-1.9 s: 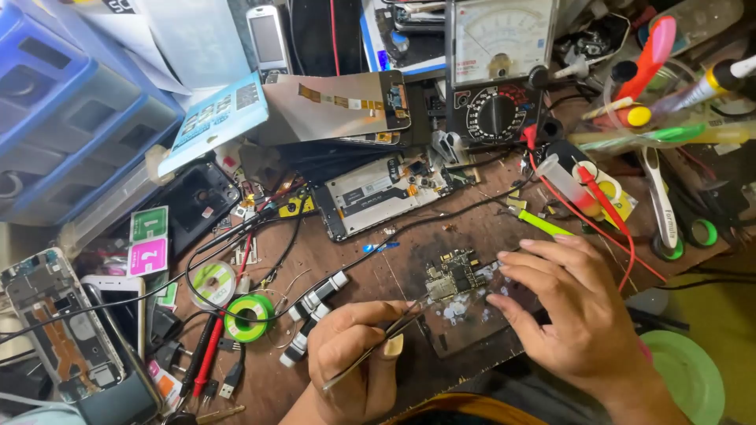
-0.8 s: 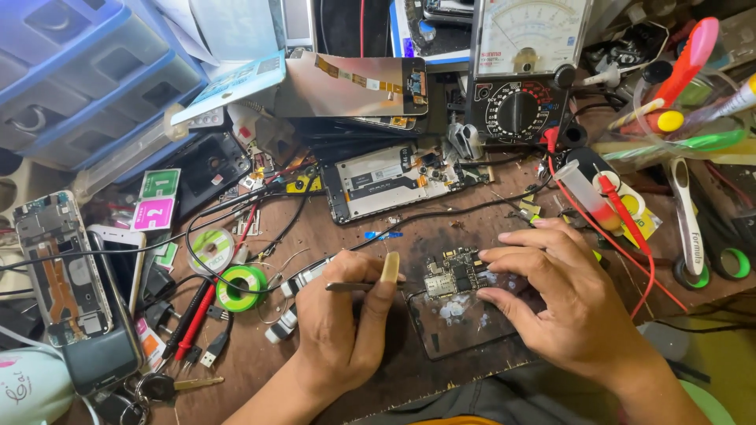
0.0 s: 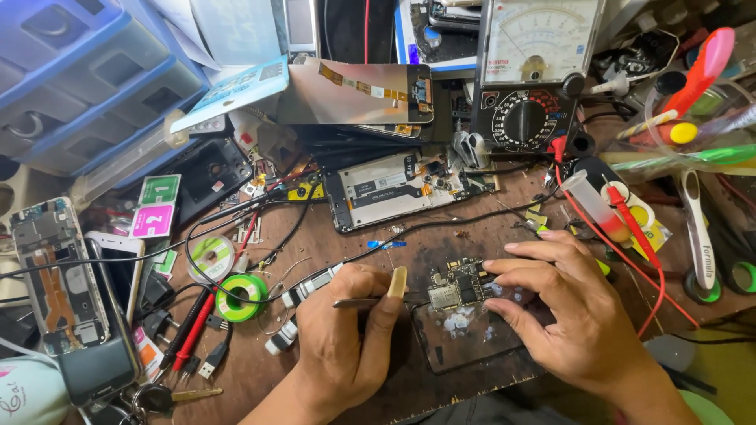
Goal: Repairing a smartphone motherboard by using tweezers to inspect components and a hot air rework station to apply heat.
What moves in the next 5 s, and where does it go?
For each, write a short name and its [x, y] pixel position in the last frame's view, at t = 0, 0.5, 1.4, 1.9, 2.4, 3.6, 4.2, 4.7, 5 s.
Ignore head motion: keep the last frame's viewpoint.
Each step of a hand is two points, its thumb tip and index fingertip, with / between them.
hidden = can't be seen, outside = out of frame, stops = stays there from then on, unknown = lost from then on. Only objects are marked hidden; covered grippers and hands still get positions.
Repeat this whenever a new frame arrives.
metal tweezers: [376, 303] [382, 300] [542, 314] [629, 321] [577, 270] [551, 239] [553, 234] [583, 243] [586, 242]
left hand: [389, 297]/[383, 291] [394, 294]/[388, 287] [458, 383]/[440, 381] [393, 329]/[380, 305] [429, 329]/[414, 335] [431, 324]/[413, 331] stops
right hand: [489, 302]/[504, 283] [493, 306]/[513, 286] [452, 394]/[440, 358] [597, 314]/[605, 298] [546, 271]/[597, 248] [520, 243]/[579, 217] [517, 236]/[576, 214] [532, 241]/[607, 223] [536, 238]/[609, 223]

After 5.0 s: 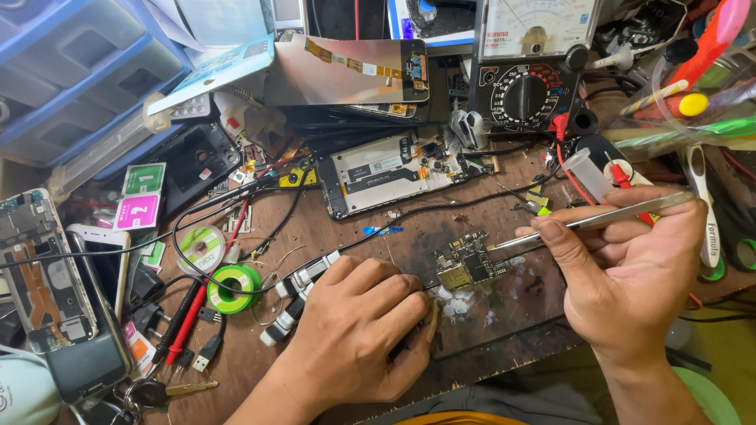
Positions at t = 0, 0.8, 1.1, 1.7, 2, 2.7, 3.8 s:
metal tweezers: [591, 222] [583, 217] [584, 217] [599, 221] [612, 282] [558, 342] [563, 235]
small phone motherboard: [468, 262] [468, 259] [469, 260] [473, 258] [494, 251] [451, 271] [440, 268]
left hand: [434, 311]/[412, 317] [434, 311]/[413, 314] [433, 313]/[412, 317] [434, 311]/[414, 314] [434, 315]/[409, 319] [409, 318]/[389, 317] [411, 299]/[408, 290]
right hand: [538, 220]/[615, 202] [543, 215]/[609, 195] [544, 216]/[611, 197] [552, 215]/[626, 201] [544, 269]/[552, 249] [538, 330]/[526, 284] [518, 236]/[579, 208]

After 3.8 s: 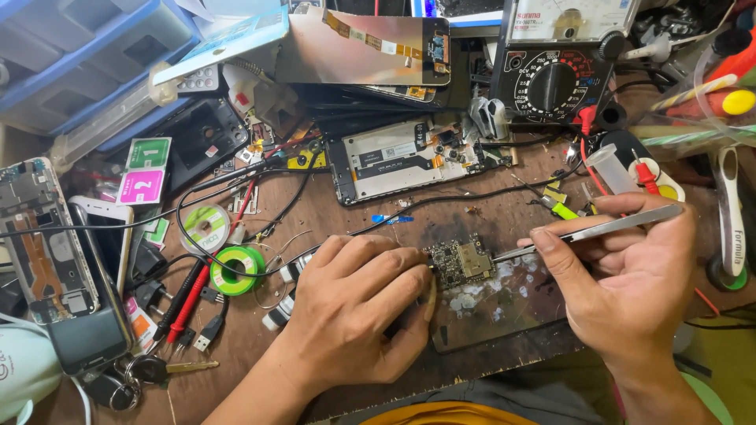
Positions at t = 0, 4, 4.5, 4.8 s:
metal tweezers: [587, 234] [609, 243] [609, 244] [602, 233]
right hand: [539, 232]/[607, 206] [567, 230]/[611, 221] [563, 231]/[610, 220] [562, 223]/[603, 220]

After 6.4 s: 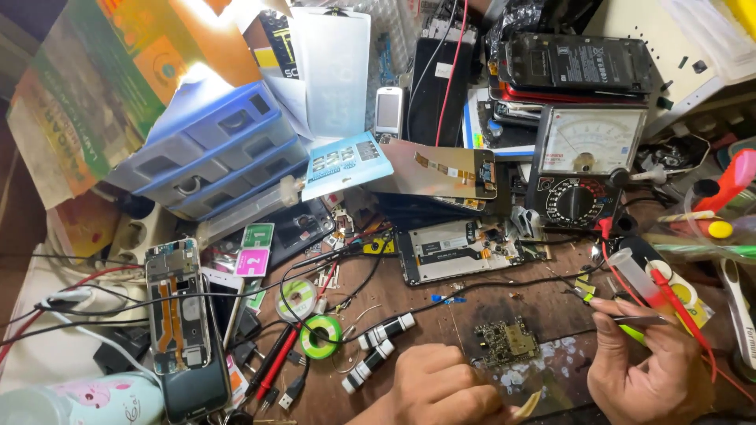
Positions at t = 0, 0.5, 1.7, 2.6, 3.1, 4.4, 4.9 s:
metal tweezers: [632, 320] [621, 315] outside [405, 351] [309, 339] [428, 333] [430, 330]
left hand: [522, 403]/[500, 392] [499, 378]/[475, 401] outside/[555, 394] [411, 362]/[426, 354] [301, 352]/[344, 323] [444, 343]/[454, 331] [448, 339]/[454, 331]
right hand: [605, 306]/[631, 309] [597, 306]/[617, 303] outside/[550, 397] [558, 359]/[560, 330] [593, 332]/[604, 307] [533, 368]/[544, 339] [535, 352]/[553, 345]

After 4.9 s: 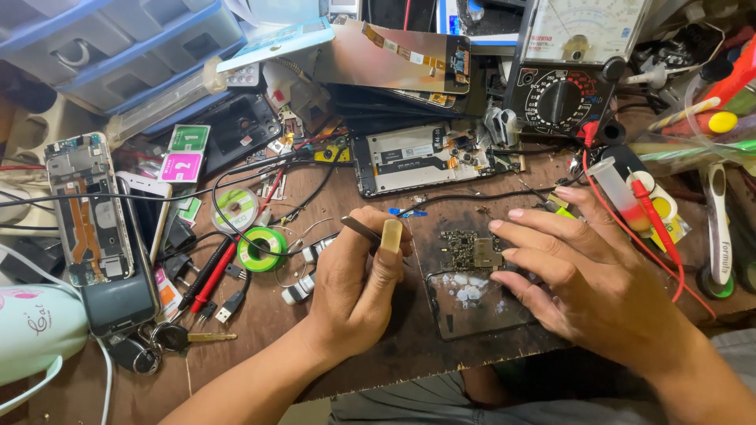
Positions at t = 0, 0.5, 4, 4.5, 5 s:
metal tweezers: [372, 236] [372, 236] [364, 227] [386, 235] [387, 217]
left hand: [390, 244]/[402, 240] [392, 245]/[404, 237] [402, 234]/[397, 220] [418, 236]/[419, 221] [413, 221]/[404, 207]

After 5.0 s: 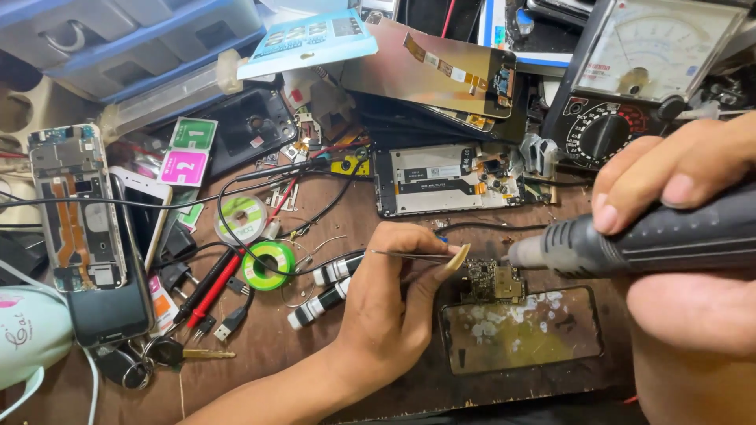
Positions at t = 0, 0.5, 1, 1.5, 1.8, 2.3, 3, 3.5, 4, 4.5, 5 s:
black hot air gun: [644, 240] [650, 215] [690, 205] [731, 217] [732, 212] [693, 215] [678, 235] [666, 239] [645, 247] [618, 247] [621, 249]
right hand: [623, 295]/[694, 192] [745, 279]/[707, 115] outside/[751, 96] outside/[642, 181] outside/[644, 193] outside/[727, 112] outside/[684, 144] outside/[750, 112] [750, 299]/[635, 211] [717, 287]/[631, 211] [723, 290]/[631, 211]

